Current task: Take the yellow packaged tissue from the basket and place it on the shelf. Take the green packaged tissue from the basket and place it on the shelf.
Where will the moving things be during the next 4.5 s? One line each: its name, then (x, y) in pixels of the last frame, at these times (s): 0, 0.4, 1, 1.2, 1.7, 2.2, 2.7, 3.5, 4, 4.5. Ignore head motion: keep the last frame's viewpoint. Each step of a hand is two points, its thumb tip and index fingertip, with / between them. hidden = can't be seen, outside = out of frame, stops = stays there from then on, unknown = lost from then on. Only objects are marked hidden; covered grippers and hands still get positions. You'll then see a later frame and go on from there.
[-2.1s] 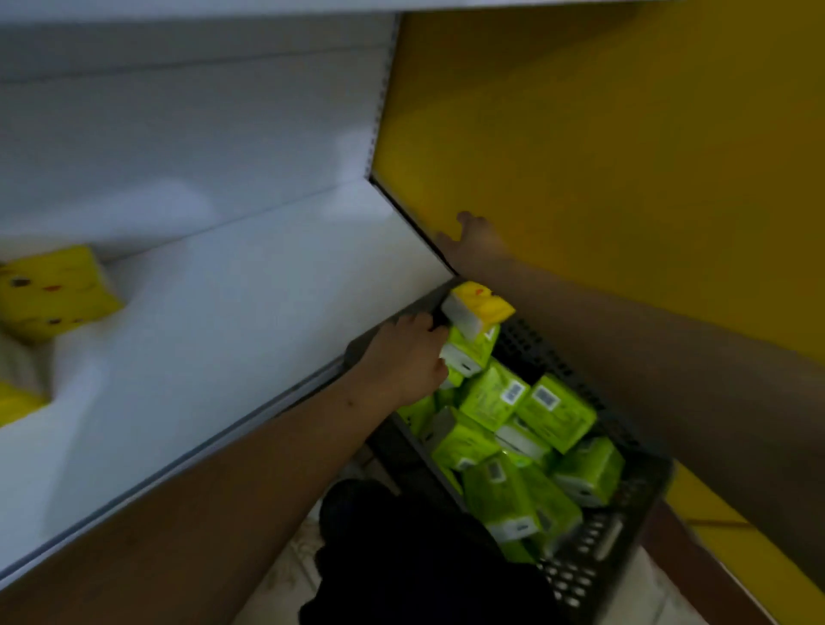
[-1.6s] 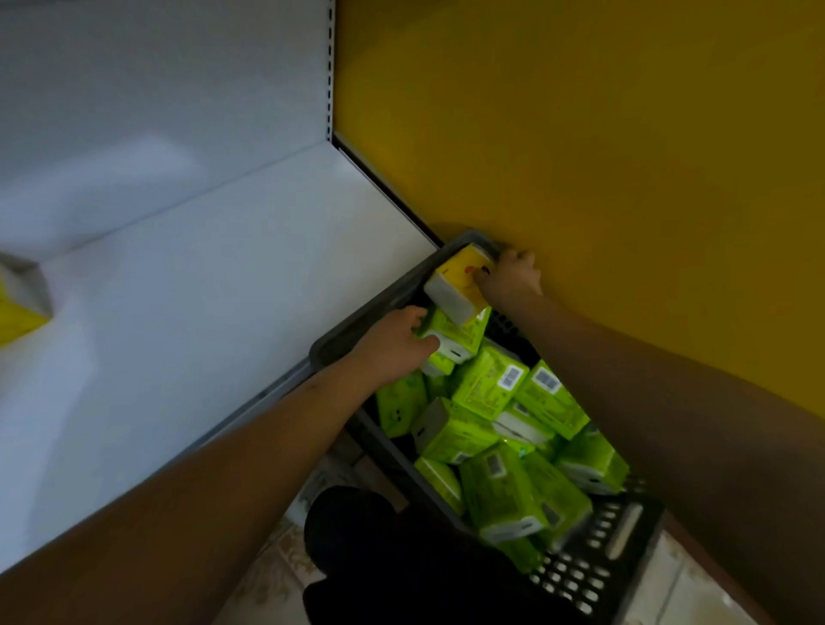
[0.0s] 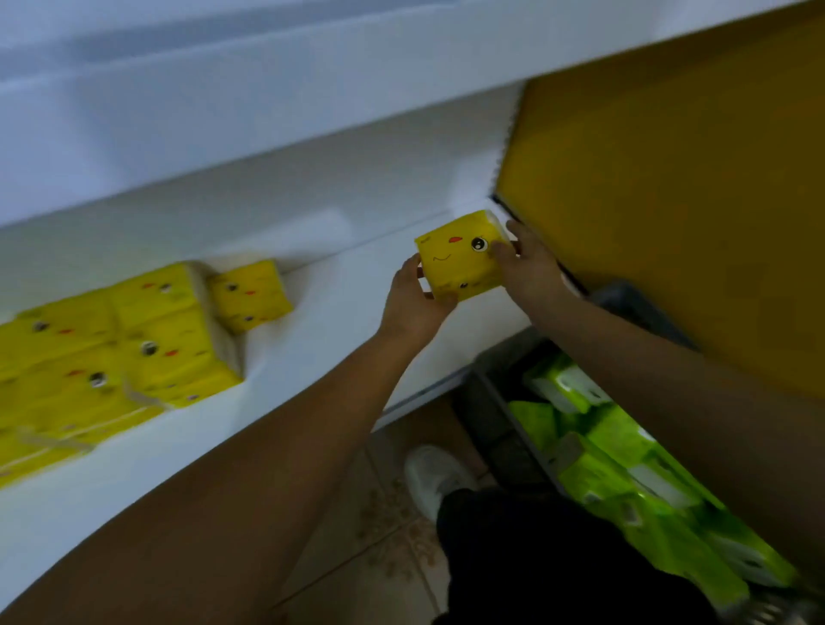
yellow tissue pack: (462, 255) (267, 250) (242, 273) (239, 270) (245, 279) stops
green tissue pack: (644, 535) (644, 535) (644, 535) (644, 535) (644, 535) (644, 535) (636, 542) outside hidden hidden
left hand: (448, 292)/(417, 259) (247, 282)/(225, 263) (211, 349)/(193, 323) (218, 351)/(196, 325) (358, 273)/(330, 249) (775, 401)/(728, 372) (714, 495)/(689, 477) outside unknown
right hand: (484, 239)/(487, 228) (282, 243)/(290, 236) (254, 276)/(281, 271) (242, 285)/(265, 277) (327, 182)/(355, 184) (741, 353)/(764, 335) (631, 542)/(647, 554) outside unknown

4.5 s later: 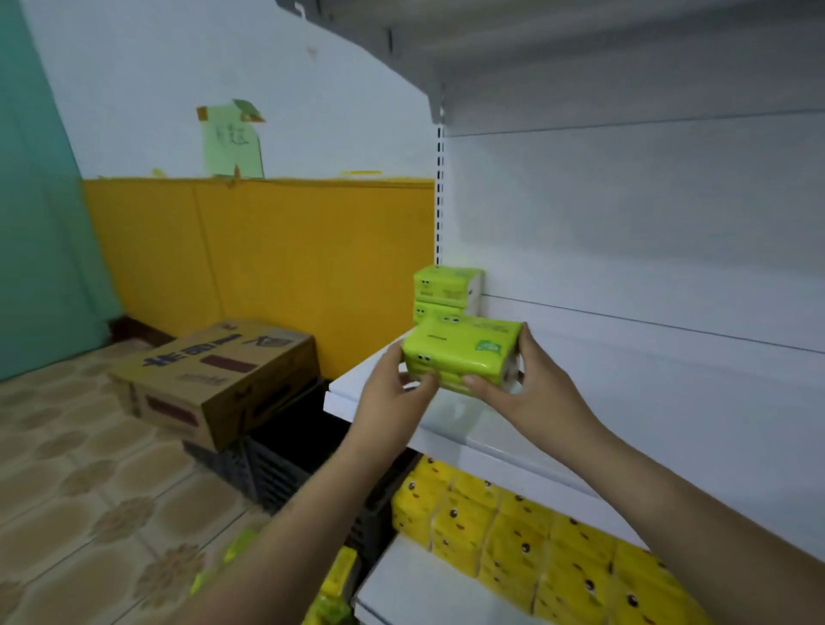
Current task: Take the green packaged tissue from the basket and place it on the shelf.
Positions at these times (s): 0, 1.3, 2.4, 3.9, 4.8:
green tissue pack: (462, 350) (426, 330) stops
green tissue pack: hidden hidden hidden (766, 424) (420, 299)
left hand: (436, 371)/(436, 339) (754, 471)/(779, 442) unknown
right hand: (464, 377)/(498, 323) outside unknown

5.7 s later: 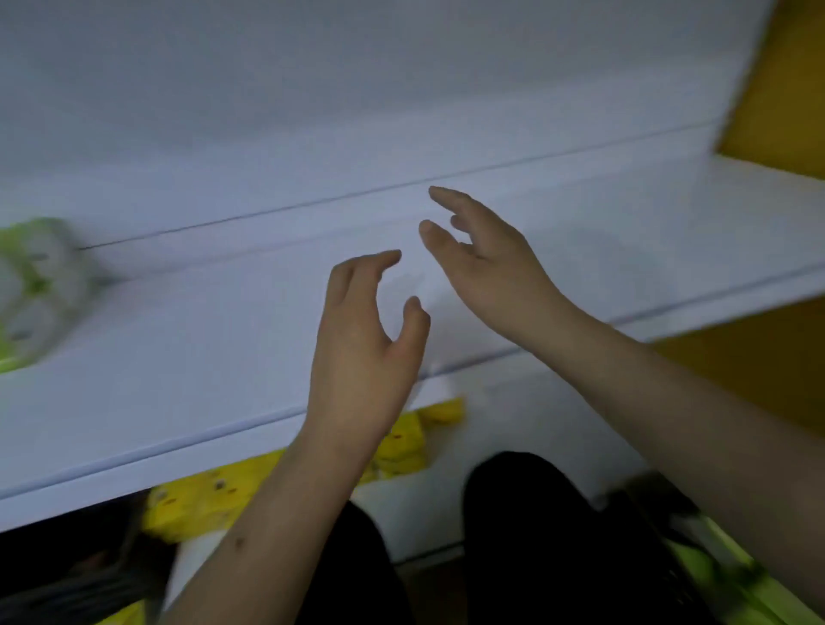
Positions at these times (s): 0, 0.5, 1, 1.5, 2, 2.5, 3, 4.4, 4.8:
green tissue pack: outside outside outside outside outside (690, 341) (233, 313) (105, 270) (105, 270)
left hand: (435, 303)/(423, 255) outside (785, 578)/(760, 595) (807, 567)/(773, 581) (795, 498)/(797, 505) (655, 424)/(615, 330) (175, 367)/(139, 319) (94, 294)/(33, 239) (752, 427)/(774, 406)
right hand: (452, 221)/(456, 182) outside (742, 615)/(732, 570) outside/(792, 602) outside (753, 424)/(816, 280) (229, 360)/(226, 238) (277, 219)/(308, 173) outside

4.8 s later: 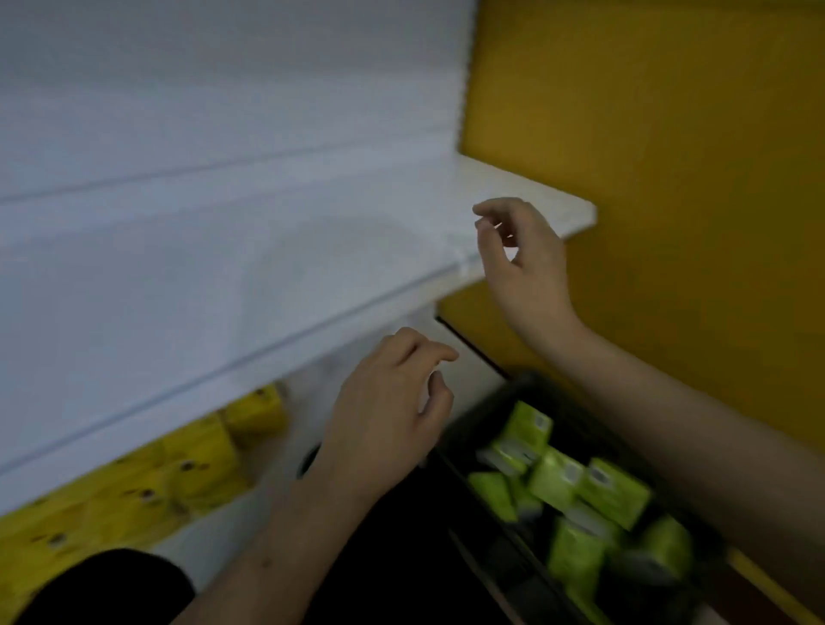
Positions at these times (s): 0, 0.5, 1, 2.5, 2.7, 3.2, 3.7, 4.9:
green tissue pack: (557, 478) (557, 478) (548, 474) (24, 272) outside outside outside outside
left hand: (451, 380)/(467, 359) (548, 464)/(548, 444) (539, 439)/(538, 428) (19, 324)/outside outside outside outside (531, 409)/(528, 381)
right hand: (499, 239)/(490, 230) (567, 469)/(571, 447) (559, 484)/(561, 449) (77, 322)/(92, 183) outside outside outside (556, 354)/(562, 345)

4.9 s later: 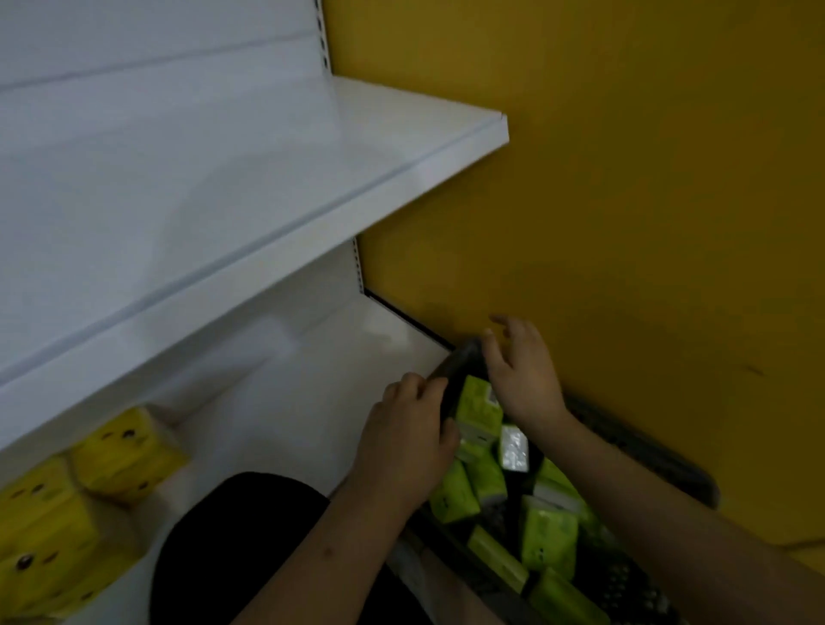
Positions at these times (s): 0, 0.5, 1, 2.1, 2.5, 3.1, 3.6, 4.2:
green tissue pack: (480, 408) (478, 395) (455, 389) hidden hidden hidden hidden hidden
left hand: (456, 411)/(451, 371) (443, 411)/(428, 392) (425, 377)/(406, 366) unknown
right hand: (484, 327)/(492, 312) (444, 409)/(496, 393) (489, 383)/(465, 395) unknown

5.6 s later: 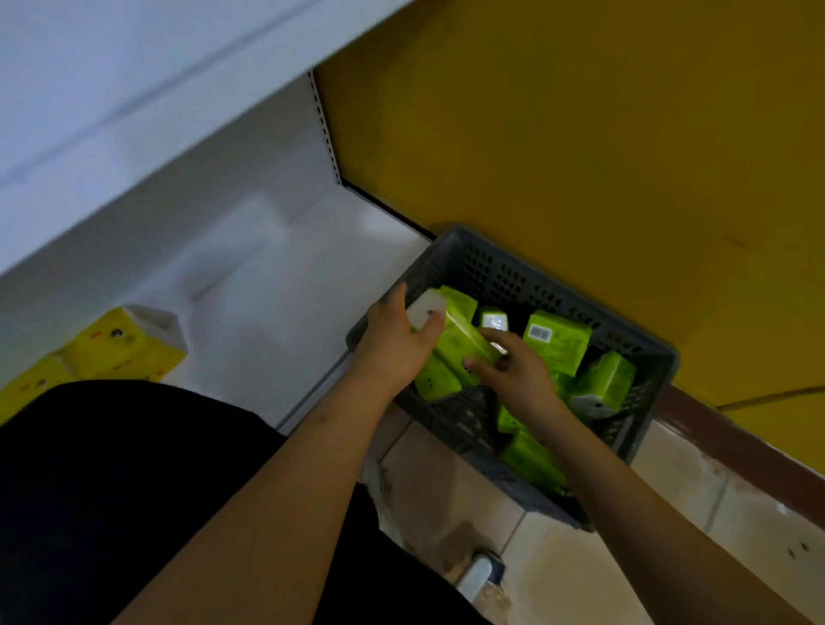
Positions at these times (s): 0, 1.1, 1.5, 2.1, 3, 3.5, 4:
green tissue pack: (456, 304) (456, 304) (456, 304) (456, 304) (456, 304) (456, 304) (439, 306)

